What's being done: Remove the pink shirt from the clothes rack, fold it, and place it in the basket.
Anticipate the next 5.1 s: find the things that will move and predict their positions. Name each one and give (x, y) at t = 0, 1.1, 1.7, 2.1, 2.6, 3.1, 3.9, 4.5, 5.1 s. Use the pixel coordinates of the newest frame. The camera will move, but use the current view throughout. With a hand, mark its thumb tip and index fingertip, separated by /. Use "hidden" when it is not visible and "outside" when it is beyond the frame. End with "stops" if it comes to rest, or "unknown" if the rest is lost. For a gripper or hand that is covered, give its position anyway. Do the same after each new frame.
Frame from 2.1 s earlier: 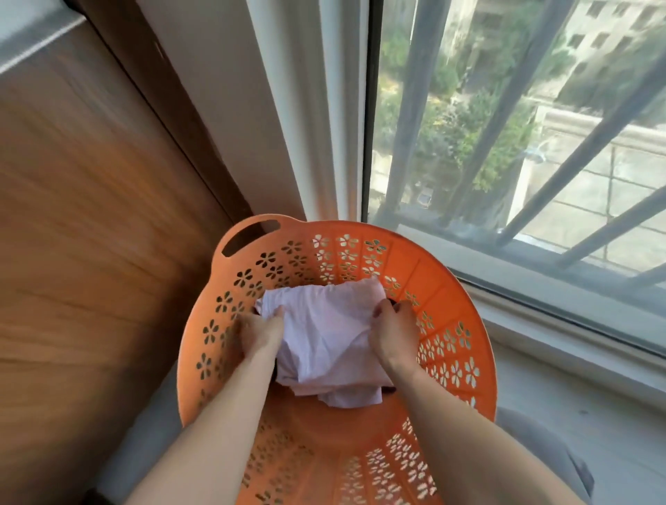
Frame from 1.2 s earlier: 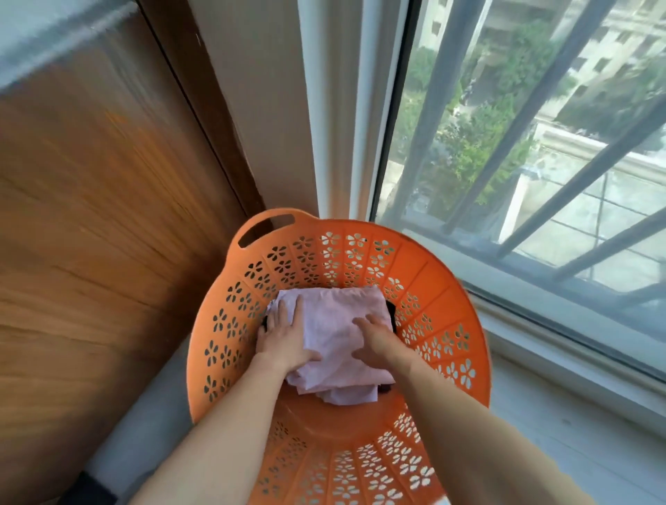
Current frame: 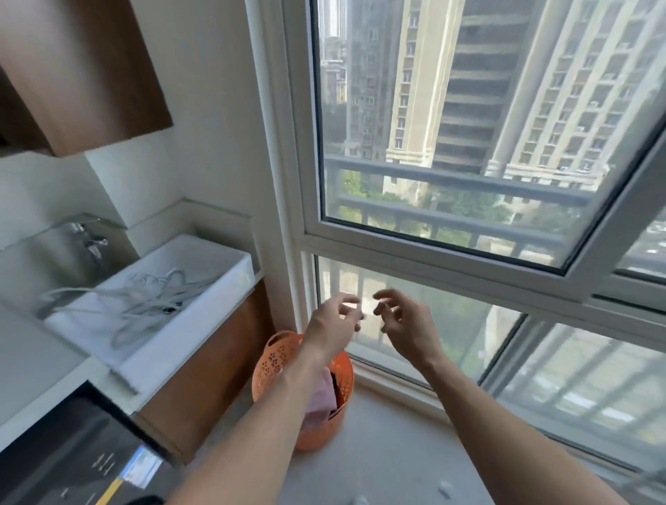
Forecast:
pink collared shirt: hidden outside outside outside outside outside outside outside (136, 431)
white hanger with metal hook: hidden hidden hidden hidden hidden hidden outside (306, 455) (103, 257)
left hand: (356, 307)/(361, 300) outside outside unknown
right hand: (381, 308)/(373, 300) outside unknown

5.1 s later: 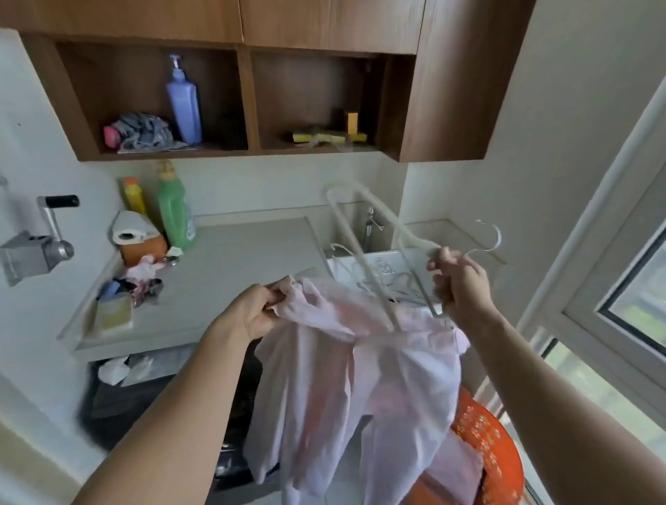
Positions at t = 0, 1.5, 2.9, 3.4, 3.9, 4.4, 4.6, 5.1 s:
pink collared shirt: (359, 380) (323, 324) (268, 287) (263, 306) (245, 285) (258, 264) (263, 271) (269, 281)
white hanger with metal hook: (416, 250) (377, 282) stops
left hand: (277, 306)/(295, 291) (310, 234)/(311, 228) (193, 200)/(212, 205) (194, 218)/(219, 217) (174, 178)/(181, 158) (200, 186)/(209, 179) (218, 205)/(221, 198) (244, 220)/(238, 207)
right hand: (441, 249)/(436, 262) (335, 252)/(333, 252) (288, 210)/(300, 207) (285, 211)/(278, 215) (273, 157)/(262, 156) (280, 182)/(269, 181) (278, 195)/(270, 196) (267, 216)/(272, 205)

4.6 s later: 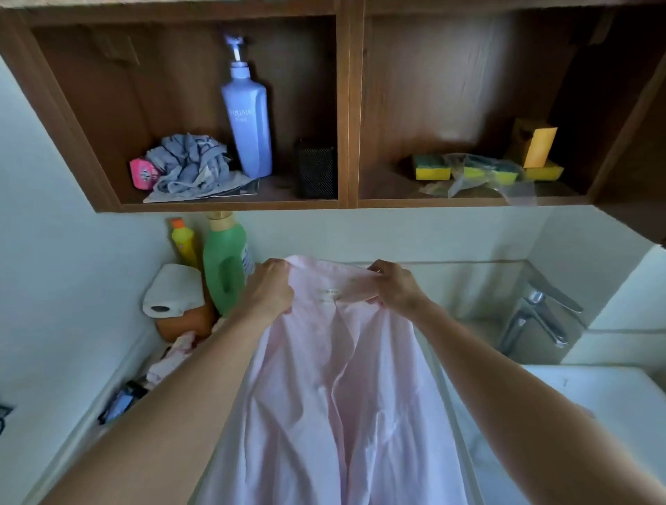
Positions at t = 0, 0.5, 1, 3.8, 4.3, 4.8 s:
pink collared shirt: (338, 396) (347, 363) (339, 379) (358, 457) (350, 433) (345, 418)
left hand: (278, 294)/(285, 279) (320, 290)/(315, 267) (317, 329)/(312, 311) (396, 308)/(409, 318) (352, 263)/(356, 267) (329, 269)/(344, 270)
right hand: (382, 285)/(367, 282) (355, 286)/(364, 264) (358, 314)/(358, 300) (401, 322)/(406, 322) (386, 322)/(399, 309) (440, 302)/(425, 295)

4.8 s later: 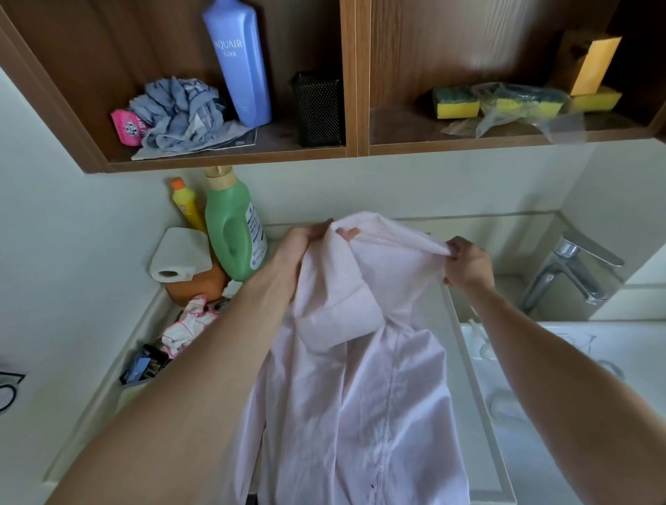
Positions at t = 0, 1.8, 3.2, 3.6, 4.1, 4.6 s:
pink collared shirt: (359, 380) (366, 377) (362, 371) (353, 367) (364, 386) (364, 397)
left hand: (338, 228)/(355, 227) (289, 310)/(311, 325) (287, 310)/(283, 304) (239, 285)/(259, 274) (334, 360)/(320, 331) (326, 375)/(314, 350)
right hand: (460, 260)/(444, 253) (474, 285)/(446, 273) (487, 300)/(465, 284) (446, 304)/(443, 287) (438, 350)/(459, 346) (460, 373)/(479, 388)

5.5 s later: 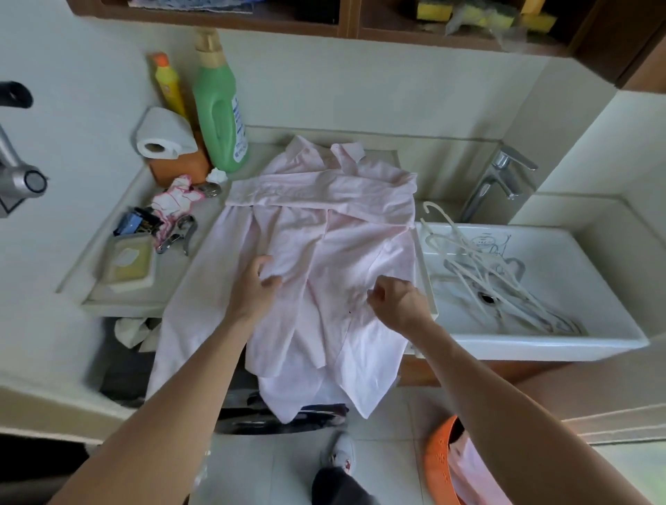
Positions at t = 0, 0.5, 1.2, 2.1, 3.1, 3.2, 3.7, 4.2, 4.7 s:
pink collared shirt: (312, 276) (318, 278) (312, 273) (315, 271) (322, 285) (314, 282) (320, 281) (320, 281) (320, 265)
left hand: (279, 278)/(272, 260) (279, 276)/(274, 261) (311, 293)/(308, 278) (333, 334)/(321, 290) (219, 294)/(245, 296) (252, 368)/(269, 382) (303, 353)/(309, 339) (326, 268)/(311, 240) (317, 240)/(305, 224)
right hand: (372, 291)/(381, 298) (340, 336)/(343, 335) (329, 263)/(319, 272) (329, 340)/(327, 344) (406, 271)/(374, 261) (384, 346)/(361, 353) (360, 386)/(355, 387) (382, 255)/(386, 238) (397, 224)/(396, 209)

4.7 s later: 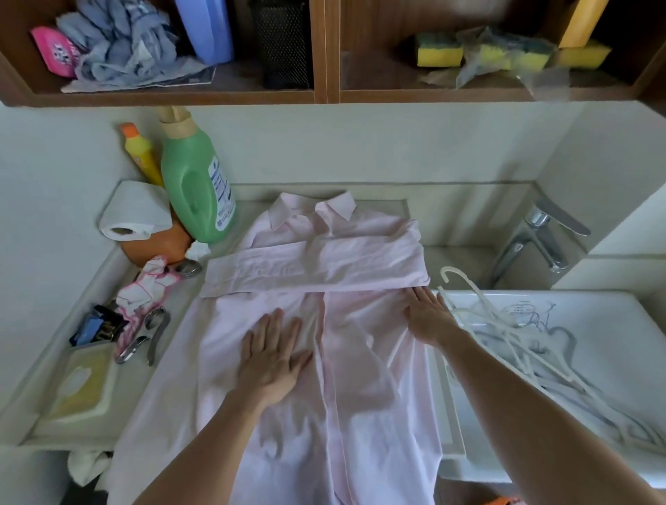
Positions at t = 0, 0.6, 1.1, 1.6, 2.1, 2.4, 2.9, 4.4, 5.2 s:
pink collared shirt: (317, 354) (319, 334) (316, 331) (309, 327) (317, 321) (310, 321) (312, 307) (319, 305) (322, 291)
left hand: (303, 351)/(294, 314) (309, 325)/(296, 297) (189, 359)/(169, 336) (127, 275)/(131, 277) (122, 228)/(131, 223) (151, 223)/(169, 198) (253, 225)/(244, 194) (276, 280)/(270, 266) (278, 203)/(268, 187)
right hand: (409, 306)/(407, 283) (370, 314)/(375, 294) (296, 259)/(305, 259) (285, 302)/(291, 275) (249, 339)/(256, 288) (163, 243)/(201, 199) (331, 188)/(330, 189) (351, 260)/(365, 243) (344, 193)/(352, 190)

